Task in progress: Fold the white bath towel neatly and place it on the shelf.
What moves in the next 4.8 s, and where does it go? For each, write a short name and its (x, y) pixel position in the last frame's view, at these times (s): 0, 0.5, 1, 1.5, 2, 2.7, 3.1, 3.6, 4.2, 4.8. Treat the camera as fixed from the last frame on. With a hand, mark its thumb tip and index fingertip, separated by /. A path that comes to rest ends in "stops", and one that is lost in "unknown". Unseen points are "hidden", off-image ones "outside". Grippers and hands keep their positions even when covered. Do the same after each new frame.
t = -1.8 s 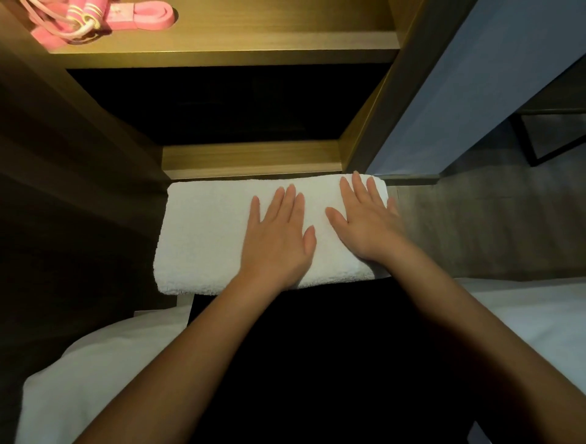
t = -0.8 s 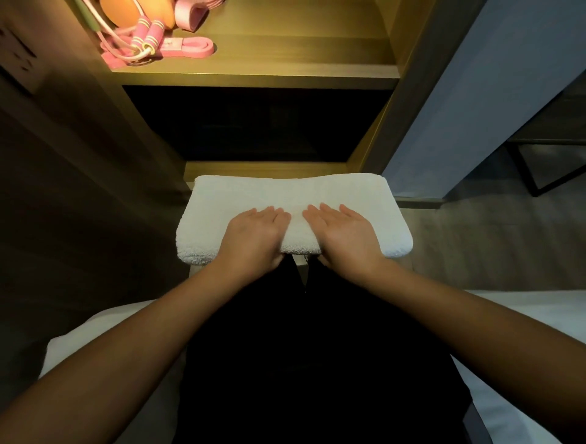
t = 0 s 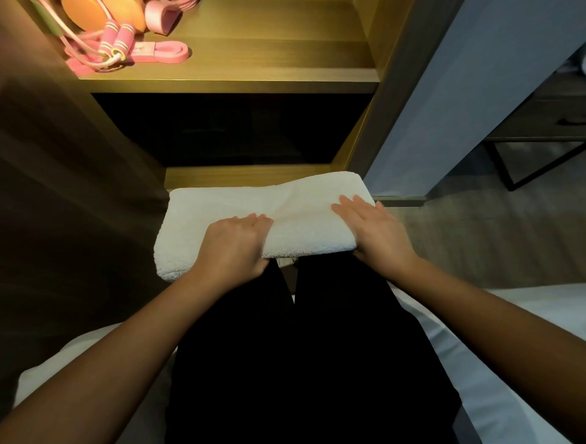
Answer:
folded white bath towel: (273, 222) (270, 218) (273, 214) (274, 214) (276, 215) (274, 213) (274, 211) (277, 220) (276, 223) (277, 173)
left hand: (255, 272)/(255, 235) (255, 263)/(259, 223) (302, 252)/(303, 203) (268, 258)/(275, 232) (266, 247)/(257, 219) (218, 224)/(218, 212) (193, 224)/(197, 204) (207, 247)/(195, 225) (200, 211)/(207, 234) (192, 160)/(204, 176)
right hand: (343, 248)/(333, 206) (348, 262)/(344, 190) (316, 239)/(311, 203) (312, 246)/(310, 215) (311, 247)/(309, 220) (311, 243)/(309, 221) (312, 241)/(310, 218) (311, 259)/(310, 223) (353, 202)/(360, 219) (360, 157)/(369, 156)

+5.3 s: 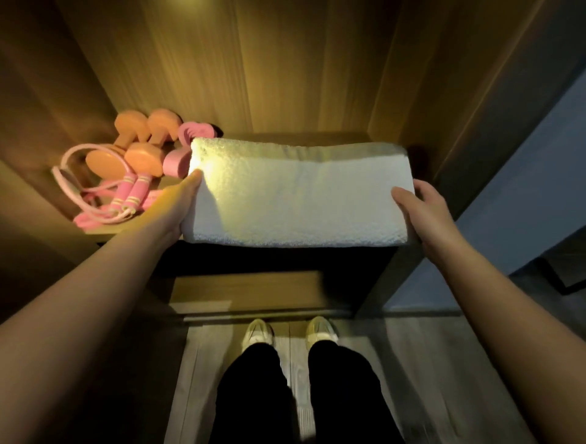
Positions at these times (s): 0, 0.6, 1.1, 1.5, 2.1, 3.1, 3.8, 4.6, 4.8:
folded white bath towel: (299, 194) (304, 200) (307, 186) (312, 160) (308, 142) stops
left hand: (202, 168)/(209, 183) (241, 196)/(226, 171) (273, 220)/(265, 194) (284, 184)/(279, 155) (284, 165)/(278, 139) (291, 168)/(290, 126) (295, 167)/(287, 130) (296, 283)/(287, 230) (295, 235)/(288, 196)
right hand: (397, 187)/(400, 177) (380, 204)/(394, 185) (360, 219)/(346, 181) (359, 186)/(347, 158) (352, 171)/(341, 146) (338, 164)/(328, 126) (334, 170)/(326, 135) (355, 273)/(358, 217) (343, 239)/(344, 194)

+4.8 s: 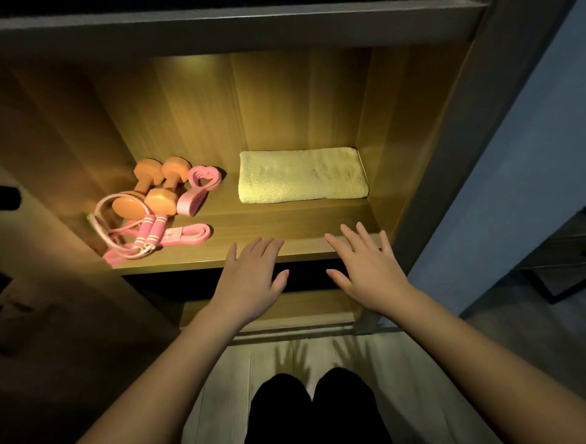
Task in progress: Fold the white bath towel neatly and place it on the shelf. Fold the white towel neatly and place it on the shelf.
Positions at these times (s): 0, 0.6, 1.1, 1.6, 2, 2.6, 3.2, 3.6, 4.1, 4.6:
left hand: (288, 265)/(282, 233) (396, 194)/(387, 161) outside outside outside outside outside outside outside unknown
right hand: (327, 265)/(326, 228) (417, 212)/(426, 177) outside outside outside outside outside outside outside unknown

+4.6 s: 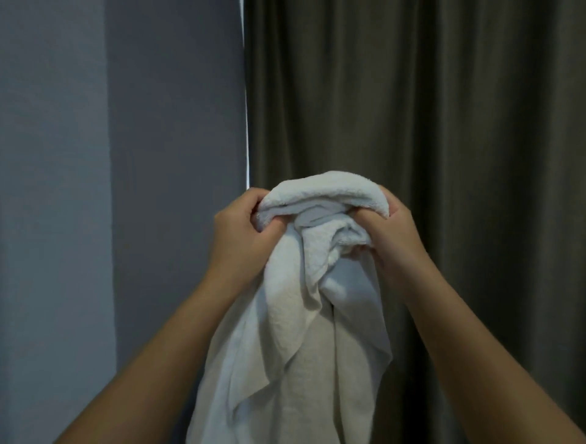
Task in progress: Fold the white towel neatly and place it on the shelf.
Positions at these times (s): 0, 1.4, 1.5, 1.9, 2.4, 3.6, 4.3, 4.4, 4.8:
loose white towel: (304, 307) outside outside outside outside outside outside outside outside
left hand: (282, 214)/(283, 209) outside outside outside outside outside outside outside outside
right hand: (351, 214)/(340, 195) outside outside outside outside outside outside outside outside

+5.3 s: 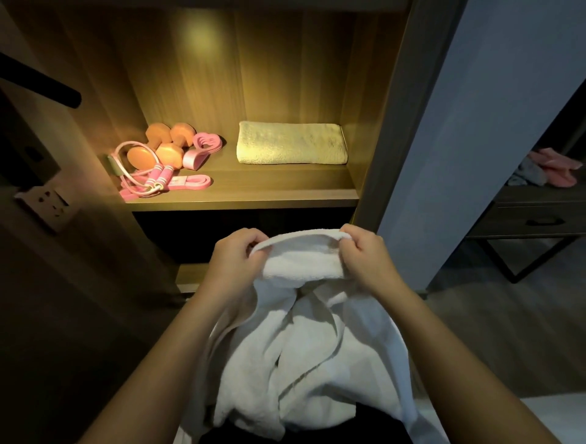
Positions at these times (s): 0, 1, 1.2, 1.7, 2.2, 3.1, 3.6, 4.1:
loose white towel: (302, 334) (300, 339) (304, 336) (310, 323) (317, 262) (303, 242) (298, 235) (267, 257)
left hand: (266, 243)/(273, 247) (293, 267)/(302, 267) (278, 274)/(276, 284) (248, 269)/(238, 282) (260, 130)/(252, 140) (231, 178)/(230, 186) (164, 150)/(173, 154) (276, 135)/(281, 119)
right hand: (340, 237)/(336, 247) (291, 284)/(286, 260) (312, 266)/(302, 268) (348, 252)/(335, 260) (363, 174)/(365, 189) (333, 103)/(316, 107) (359, 115)/(344, 123) (290, 98)/(296, 113)

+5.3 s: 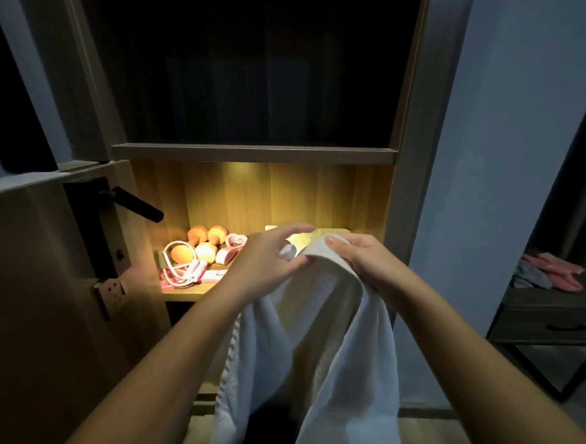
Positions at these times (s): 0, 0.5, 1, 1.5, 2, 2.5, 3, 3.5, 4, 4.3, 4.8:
loose white towel: (311, 339) (305, 337) (309, 346) (325, 345) (306, 334) (303, 338) (313, 347) (321, 360) (327, 383) stops
left hand: (314, 252)/(317, 232) (285, 221)/(278, 243) (276, 233)/(271, 237) (297, 236)/(297, 250) (251, 223)/(253, 241) (295, 241)/(292, 250) (284, 259)/(294, 259) (301, 283)/(310, 284) (301, 312)/(315, 309) (308, 318)/(319, 319) (312, 332)/(317, 329)
right hand: (325, 234)/(312, 248) (344, 270)/(344, 252) (368, 257)/(360, 270) (365, 249)/(362, 253) (410, 300)/(404, 307) (366, 243)/(354, 250) (324, 295)/(327, 275) (323, 287)/(329, 293) (315, 311)/(323, 319) (317, 317)/(323, 326) (315, 333)/(318, 329)

